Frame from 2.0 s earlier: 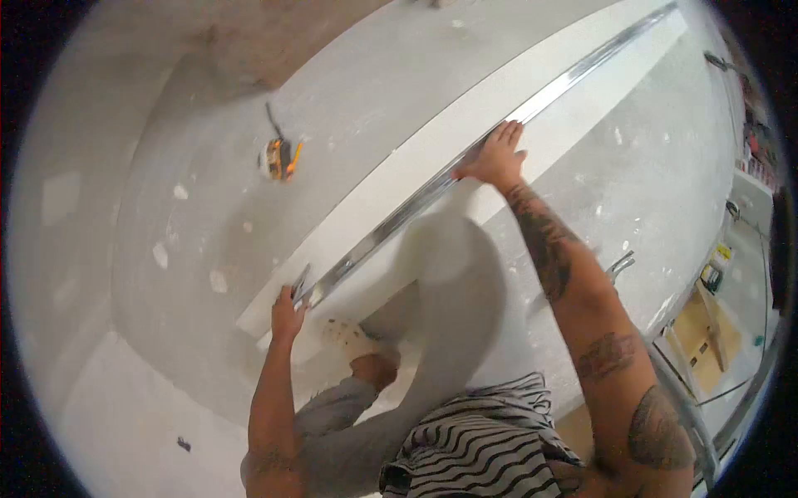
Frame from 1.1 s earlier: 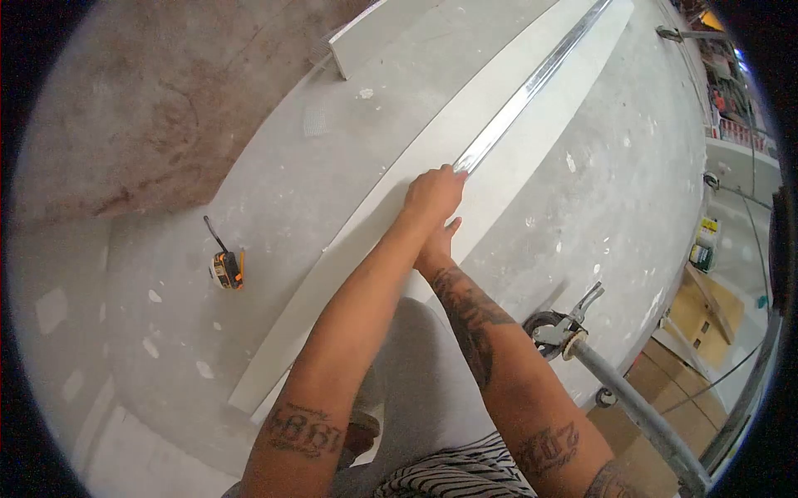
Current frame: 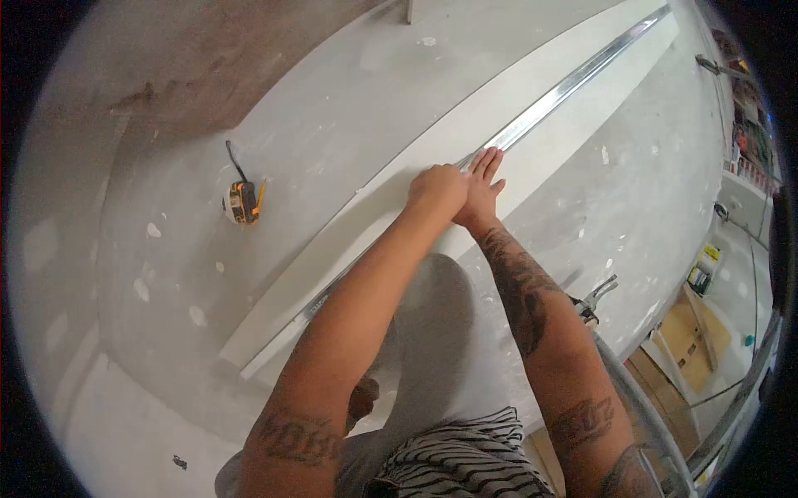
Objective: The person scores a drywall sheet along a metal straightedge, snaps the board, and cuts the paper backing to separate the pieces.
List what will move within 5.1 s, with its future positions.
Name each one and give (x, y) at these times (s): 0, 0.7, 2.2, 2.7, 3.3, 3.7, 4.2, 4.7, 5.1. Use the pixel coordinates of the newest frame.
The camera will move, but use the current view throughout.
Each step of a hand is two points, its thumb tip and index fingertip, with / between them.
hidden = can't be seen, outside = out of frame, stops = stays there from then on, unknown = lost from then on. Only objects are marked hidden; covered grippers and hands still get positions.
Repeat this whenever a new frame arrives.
silver utility knife: hidden (303, 311) hidden (443, 177) (278, 331) (224, 271) (293, 134) (252, 163) (281, 130)
orange and black tape measure: (241, 202) (241, 202) (241, 202) (241, 202) (241, 202) (241, 202) (313, 155) (371, 70) (371, 70)
yellow pencil: (261, 197) (261, 197) (261, 197) (261, 197) (261, 197) (261, 197) (272, 176) (285, 154) (297, 136)
left hand: (466, 174)/(450, 185) (306, 322)/(293, 325) (524, 123)/(512, 132) (449, 187)/(430, 192) (281, 343)/(272, 339) (241, 271)/(219, 257) (325, 167)/(289, 128) (275, 170)/(258, 172) (310, 146)/(293, 147)
right hand: (438, 193)/(477, 150) (425, 209)/(485, 150) (435, 196)/(460, 154) (433, 190)/(486, 149) (422, 209)/(484, 150) (426, 208)/(487, 149) (428, 209)/(492, 147) (431, 211)/(493, 149) (434, 212)/(492, 151)

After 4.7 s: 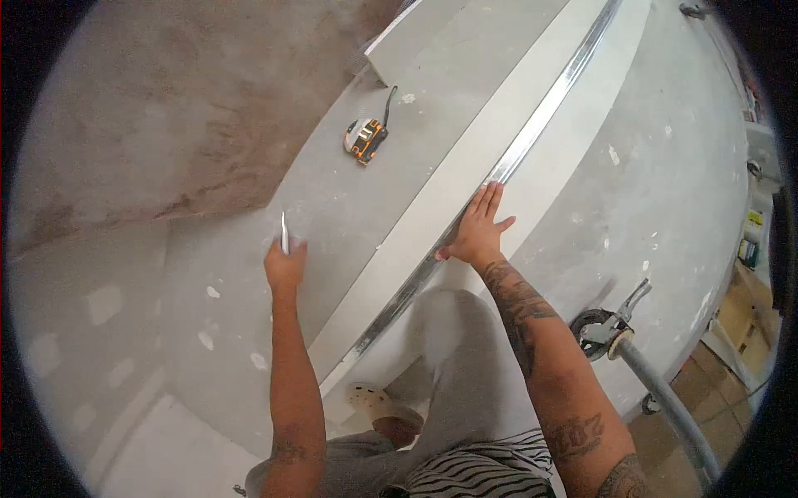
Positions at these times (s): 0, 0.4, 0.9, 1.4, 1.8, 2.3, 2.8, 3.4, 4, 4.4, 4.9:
silver utility knife: (284, 237) (303, 205) (417, 240) (413, 237) (412, 238) (548, 48) (584, 38) (567, 64) (465, 207) (564, 34) (586, 34)
yellow pencil: (312, 223) (318, 208) (355, 164) (355, 164) (355, 164) hidden hidden hidden hidden hidden hidden
left hand: (304, 240)/(291, 242) (330, 215)/(317, 217) (433, 267)/(411, 253) (432, 263)/(408, 248) (432, 262)/(408, 250) (551, 53)/(539, 53) (588, 40)/(577, 45) (574, 69)/(559, 75) (468, 218)/(451, 217) (570, 36)/(557, 43) (591, 38)/(580, 44)
right hand: (442, 256)/(488, 187) (445, 256)/(488, 189) (445, 251)/(490, 187) (540, 127)/(574, 87) (543, 127)/(568, 75) (545, 122)/(572, 74) (542, 124)/(567, 76) (540, 116)/(560, 71) (542, 123)/(570, 70) stops

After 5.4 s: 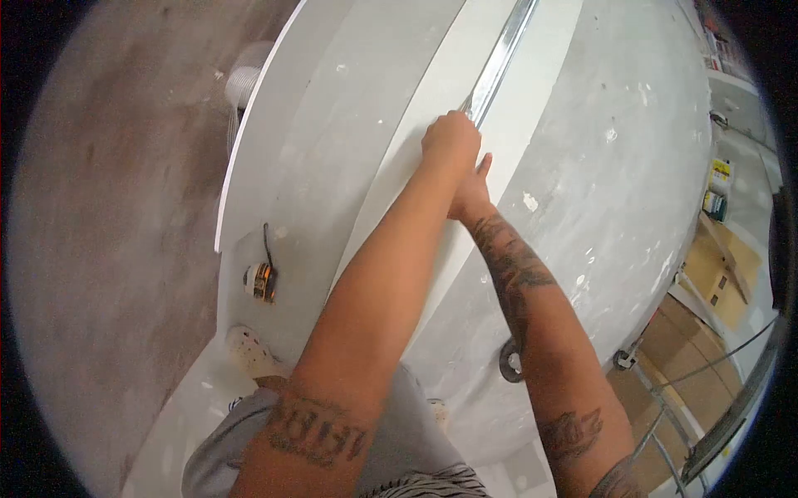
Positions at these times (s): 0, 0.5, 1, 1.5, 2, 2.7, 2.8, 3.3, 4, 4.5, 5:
silver utility knife: (464, 108) (359, 327) (342, 262) (391, 213) (387, 212) (386, 211) (387, 214) (385, 210) (387, 213) (384, 218) (373, 202)
left hand: (472, 121)/(458, 125) (361, 338)/(351, 336) (355, 273)/(340, 261) (403, 242)/(381, 227) (413, 236)/(382, 225) (412, 234)/(380, 227) (413, 235)/(381, 227) (412, 236)/(377, 224) (412, 235)/(377, 226) (412, 236)/(376, 226) (391, 200)/(369, 198)
right hand: (430, 212)/(439, 142) (427, 215)/(457, 134) (426, 222)/(460, 132) (428, 213)/(464, 128) (431, 214)/(469, 130) (534, 66)/(544, 56) (576, 47)/(584, 32) (541, 46)/(562, 8) (508, 53)/outside (510, 47)/outside (507, 54)/outside

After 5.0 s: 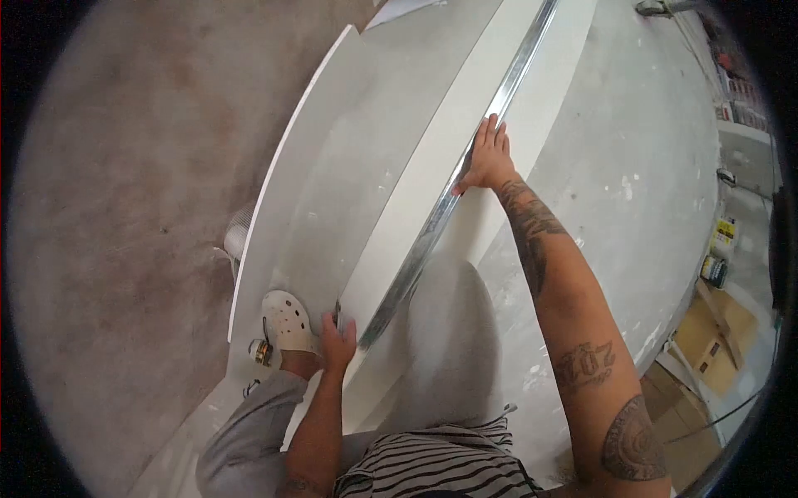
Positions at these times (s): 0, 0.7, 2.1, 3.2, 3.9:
silver utility knife: (338, 317) (502, 68) (416, 238) (508, 64) (473, 130)
left hand: (350, 318)/(336, 313) (502, 74)/(489, 77) (420, 250)/(406, 251) (510, 75)/(501, 82) (481, 145)/(465, 151)

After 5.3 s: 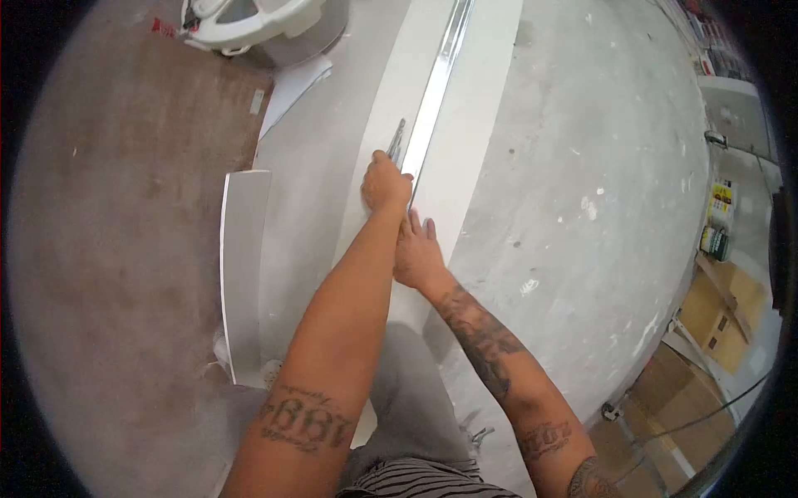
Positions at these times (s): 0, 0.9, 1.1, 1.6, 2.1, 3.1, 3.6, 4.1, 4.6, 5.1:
silver utility knife: (397, 143) (399, 153) (398, 155) (398, 146) (399, 150) outside outside outside (432, 62) (388, 125)
left hand: (407, 172)/(385, 159) (406, 171)/(387, 160) (407, 173)/(387, 161) (406, 172)/(387, 160) (408, 173)/(387, 159) outside outside outside (440, 65)/(427, 76) (394, 128)/(382, 137)
right hand: (395, 253)/(399, 208) (443, 144)/(469, 75) (444, 141)/(469, 78) (455, 31)/outside (452, 36)/outside (450, 30)/outside (453, 38)/outside (450, 30)/outside (450, 37)/outside (450, 37)/outside

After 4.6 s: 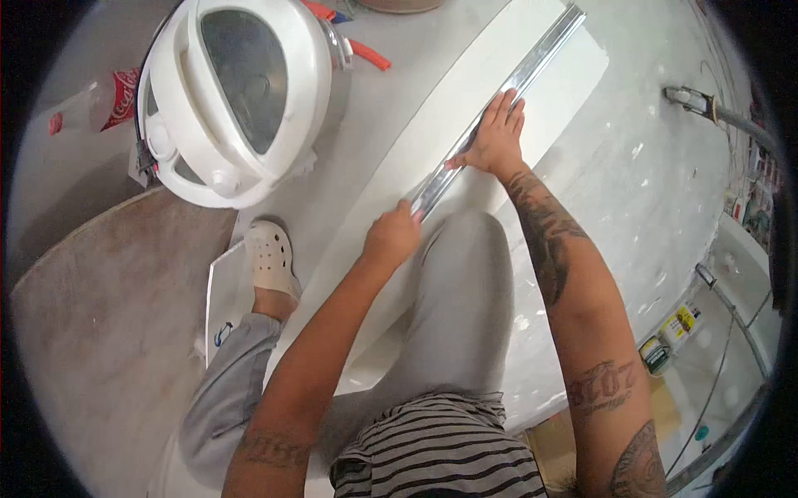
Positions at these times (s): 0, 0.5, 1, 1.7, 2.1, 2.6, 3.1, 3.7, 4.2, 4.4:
silver utility knife: (415, 198) (348, 265) (562, 4) (551, 29) (460, 140) (342, 295) (183, 485) (265, 398) (271, 386) (280, 389)
long metal straightedge: (435, 190) (435, 190) (435, 190) (435, 190) (435, 190) (435, 190) (435, 190) (435, 190) (340, 291) (352, 262)
left hand: (420, 210)/(405, 211) (351, 274)/(340, 274) (561, 7)/(546, 18) (547, 45)/(536, 42) (464, 149)/(444, 152) (338, 309)/(326, 306) (194, 492)/(188, 481) (266, 409)/(258, 400) (284, 390)/(267, 382) (290, 393)/(274, 387)
right hand: (452, 161)/(503, 92) (452, 162)/(505, 93) (457, 153)/(507, 90) (455, 156)/(502, 92) (460, 147)/(512, 86) (452, 162)/(506, 94) (453, 157)/(495, 90) (462, 148)/(486, 84) (314, 344)/(317, 326) (321, 364)/(299, 357)

